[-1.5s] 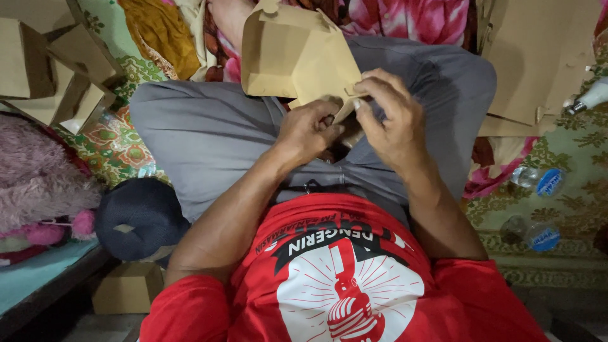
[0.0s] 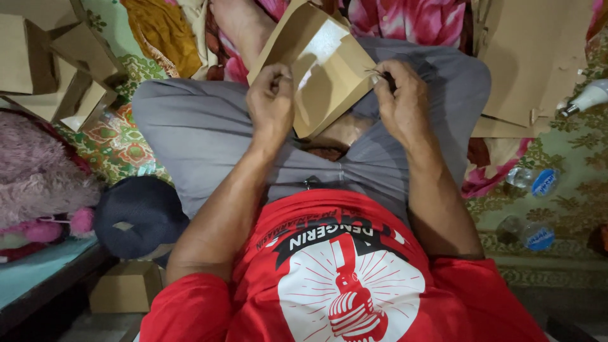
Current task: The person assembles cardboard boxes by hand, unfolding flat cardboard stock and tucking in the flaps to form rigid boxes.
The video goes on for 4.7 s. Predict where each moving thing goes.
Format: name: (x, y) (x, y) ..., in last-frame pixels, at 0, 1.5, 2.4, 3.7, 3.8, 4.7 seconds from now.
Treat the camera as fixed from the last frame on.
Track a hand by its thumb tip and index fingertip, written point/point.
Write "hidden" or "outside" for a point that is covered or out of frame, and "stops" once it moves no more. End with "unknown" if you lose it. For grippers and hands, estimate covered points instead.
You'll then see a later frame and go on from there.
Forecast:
left hand: (284, 81)/(292, 78) (330, 102)/(330, 105) (344, 114)/(344, 103) (343, 120)/(338, 123) (346, 121)/(337, 124) (341, 120)/(346, 109)
right hand: (378, 79)/(374, 74) (386, 77)/(382, 72) (342, 99)/(345, 94) (358, 96)/(363, 91) (367, 91)/(365, 85) (370, 90)/(362, 87)

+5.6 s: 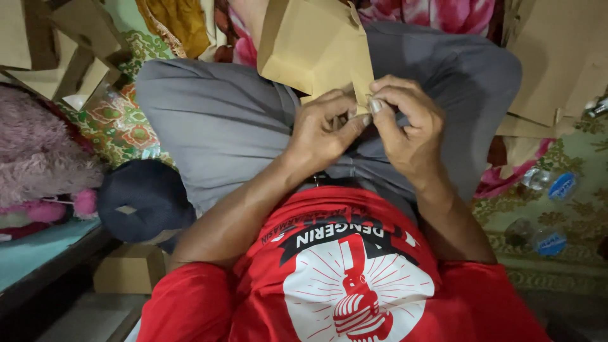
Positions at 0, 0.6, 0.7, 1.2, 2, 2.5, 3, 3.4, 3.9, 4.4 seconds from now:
partly folded brown cardboard box: (319, 55) (314, 68) (318, 71) (324, 73) (322, 69) stops
left hand: (370, 118)/(358, 120) (353, 144)/(344, 147) (351, 149)/(342, 150) (353, 146)/(351, 149) (348, 145)/(344, 143) (338, 139)/(343, 136) (336, 143)/(339, 146) (336, 143)/(340, 143) (333, 137)/(341, 135) (337, 123)/(339, 136)
right hand: (375, 97)/(374, 99) (357, 124)/(354, 120) (360, 125)/(357, 120) (335, 137)/(364, 137) (374, 128)/(369, 132) (359, 137)/(359, 138) (364, 133)/(361, 136) stops

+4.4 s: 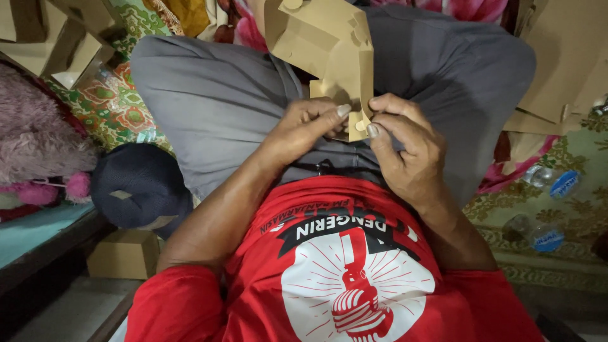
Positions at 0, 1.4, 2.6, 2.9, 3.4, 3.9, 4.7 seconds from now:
left hand: (345, 113)/(346, 127) (345, 125)/(347, 123) (358, 134)/(352, 133) (364, 154)/(354, 136) (361, 142)/(356, 133) (350, 125)/(352, 130) (357, 121)/(358, 127)

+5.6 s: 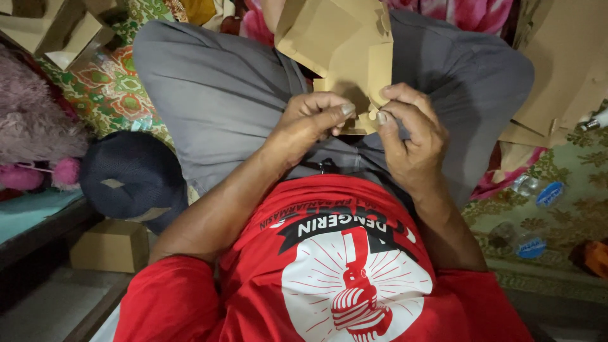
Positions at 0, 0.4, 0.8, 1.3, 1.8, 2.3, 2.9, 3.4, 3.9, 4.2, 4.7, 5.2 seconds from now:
partly folded brown cardboard box: (344, 57) (340, 56) (339, 57) (340, 58) (336, 62) (340, 62) (335, 67) stops
left hand: (349, 108)/(352, 112) (344, 104)/(349, 112) (356, 118)/(357, 129) (351, 126)/(353, 135) (353, 139)/(352, 141) (349, 139)/(351, 142) (351, 148)/(349, 150) (353, 145)/(349, 148) (348, 145)/(351, 144) (348, 140)/(350, 142) (355, 141)/(357, 143) (352, 137)/(353, 138)
right hand: (383, 111)/(382, 115) (386, 113)/(384, 118) (389, 117)/(387, 121) (386, 120)/(385, 126) (376, 129)/(377, 132) (377, 135)/(381, 144) (367, 147)/(373, 153) (366, 146)/(372, 154) (361, 146)/(367, 153) (360, 143)/(366, 149) (360, 141)/(365, 146) (353, 155)/(364, 147)

